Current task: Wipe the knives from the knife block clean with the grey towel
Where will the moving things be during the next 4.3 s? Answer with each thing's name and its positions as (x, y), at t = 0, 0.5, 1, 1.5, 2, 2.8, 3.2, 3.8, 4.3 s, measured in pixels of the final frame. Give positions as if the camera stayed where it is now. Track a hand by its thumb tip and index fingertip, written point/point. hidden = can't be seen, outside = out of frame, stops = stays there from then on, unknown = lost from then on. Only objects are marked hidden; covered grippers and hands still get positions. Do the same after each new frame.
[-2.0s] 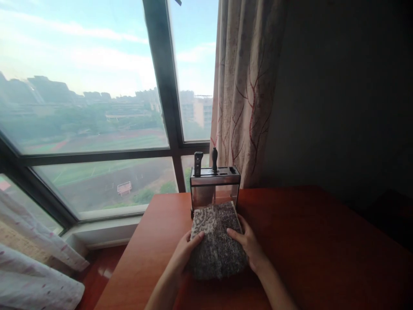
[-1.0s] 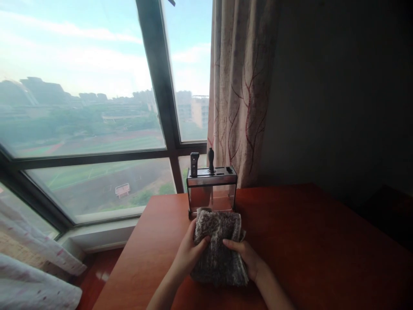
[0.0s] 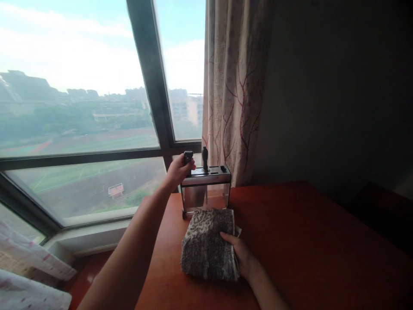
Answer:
grey patterned towel: (208, 245) (208, 245) (209, 243) (217, 251) (217, 247) (218, 244) (227, 244) (229, 241) (228, 245)
cleaver with black handle: (192, 177) (191, 158) (181, 144) (211, 219) (201, 218) (201, 219) (210, 221) (208, 219) (224, 220)
left hand: (195, 162)/(193, 160) (192, 135)/(189, 135) (162, 106)/(160, 112) (180, 194)/(179, 194) (171, 211)/(170, 214) (171, 219)/(169, 219) (183, 227)/(190, 223) (174, 226)/(184, 226) (196, 231)/(202, 229)
right hand: (220, 234)/(214, 234) (220, 235)/(214, 235) (223, 232)/(214, 233) (238, 226)/(224, 228) (237, 224)/(221, 226) (238, 222)/(221, 224) (240, 224)/(229, 220) (238, 233)/(232, 227) (237, 228)/(223, 224)

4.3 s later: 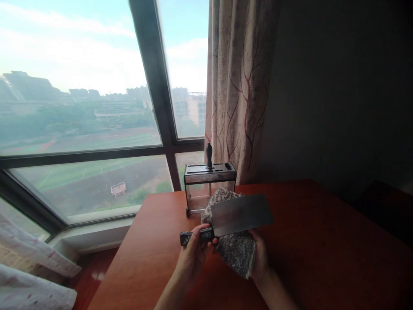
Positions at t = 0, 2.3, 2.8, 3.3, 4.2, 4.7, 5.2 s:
grey patterned towel: (234, 243) hidden (254, 204) (250, 240) (248, 245) (243, 250) (238, 255)
cleaver with black handle: (229, 218) (234, 235) (222, 225) (221, 221) (220, 223) (229, 234) (226, 230)
left hand: (201, 229)/(207, 226) (203, 228)/(200, 231) (190, 224)/(191, 223) (189, 225)/(191, 224) (188, 225)/(191, 223) (196, 227)/(199, 226) (194, 224)/(197, 223)

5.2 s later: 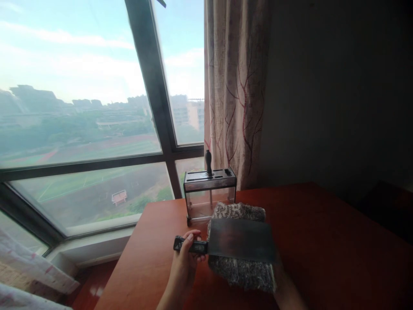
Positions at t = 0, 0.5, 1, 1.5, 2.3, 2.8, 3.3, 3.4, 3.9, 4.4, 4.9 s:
grey patterned towel: (241, 267) (250, 267) (251, 266) (251, 265) (279, 226) (233, 227) (231, 228) (242, 222) (228, 234) (224, 231) (243, 227)
cleaver with black handle: (228, 240) (226, 240) (234, 251) (226, 239) (219, 235) (209, 246) (209, 244) (215, 237) (199, 250) (189, 255) (217, 238)
left hand: (194, 235)/(198, 233) (192, 235)/(195, 233) (200, 238)/(200, 234) (192, 233)/(195, 230) (191, 240)/(193, 238) (196, 245)/(199, 237) (195, 247)/(201, 239) (193, 246)/(200, 239) (196, 246)/(202, 237) (199, 249)/(201, 237) (195, 246)/(202, 240)

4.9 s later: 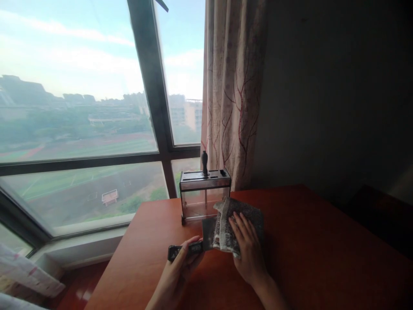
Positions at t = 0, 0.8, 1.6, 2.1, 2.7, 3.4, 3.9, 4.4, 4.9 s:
grey patterned towel: (236, 226) (232, 222) (209, 240) (235, 220) (257, 232) (245, 240) (233, 246) (242, 236) (241, 239)
cleaver with black handle: (211, 236) (207, 235) (177, 252) (208, 235) (211, 229) (215, 226) (218, 225) (213, 224) (212, 223)
left hand: (189, 243)/(196, 238) (188, 243)/(195, 237) (191, 243)/(195, 235) (189, 243)/(197, 237) (182, 241)/(188, 233) (189, 244)/(196, 236) (195, 250)/(199, 238) (191, 248)/(195, 237) (188, 247)/(193, 237)
right hand: (241, 248)/(230, 219) (231, 241)/(223, 215) (204, 277)/(198, 241) (232, 243)/(225, 216) (262, 223)/(253, 219) (257, 228)/(243, 224) (242, 237)/(228, 233) (241, 233)/(239, 223) (240, 243)/(239, 230)

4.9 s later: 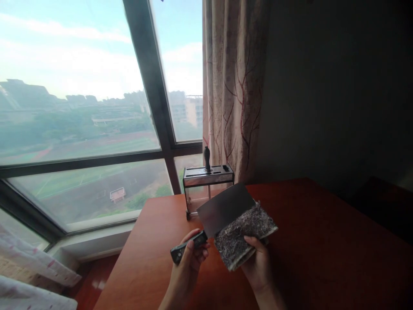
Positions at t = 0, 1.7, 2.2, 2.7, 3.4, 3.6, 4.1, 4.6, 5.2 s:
grey patterned towel: (245, 232) (250, 221) (232, 233) (239, 227) (247, 219) (240, 225) (217, 232) (233, 225) (258, 218)
cleaver with black handle: (216, 218) (224, 221) (224, 221) (227, 219) (229, 222) (227, 219) (220, 209) (224, 218) (230, 224)
left hand: (194, 241)/(198, 231) (206, 244)/(210, 231) (211, 246)/(211, 234) (209, 245)/(213, 234) (210, 244)/(210, 229) (211, 244)/(207, 224) (200, 237)/(194, 222) (209, 242)/(202, 222) (207, 242)/(211, 235)
right hand: (245, 236)/(243, 223) (263, 205)/(244, 200) (237, 220)/(226, 220) unknown

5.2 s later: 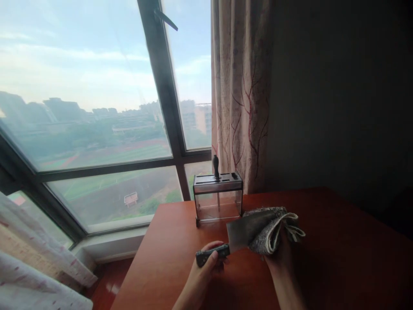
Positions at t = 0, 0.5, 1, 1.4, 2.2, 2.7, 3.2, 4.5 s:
grey patterned towel: (270, 229) (252, 233) (230, 239) (244, 238) (245, 243) (264, 226) (257, 238) (268, 236)
cleaver with black handle: (240, 233) (234, 230) (232, 221) (233, 222) (238, 231) (237, 233) (217, 235) (221, 235)
left hand: (216, 251)/(220, 244) (221, 254)/(221, 245) (215, 252)/(212, 231) (215, 253)/(214, 233) (221, 258)/(215, 230) (217, 257)/(221, 245) (198, 236)/(204, 240) (198, 237)/(206, 240)
right hand: (279, 224)/(271, 219) (256, 226)/(245, 223) (231, 240)/(231, 229) (241, 234)/(244, 224) (250, 233)/(237, 229) (268, 219)/(259, 214) (256, 231)/(252, 227) (265, 235)/(259, 228)

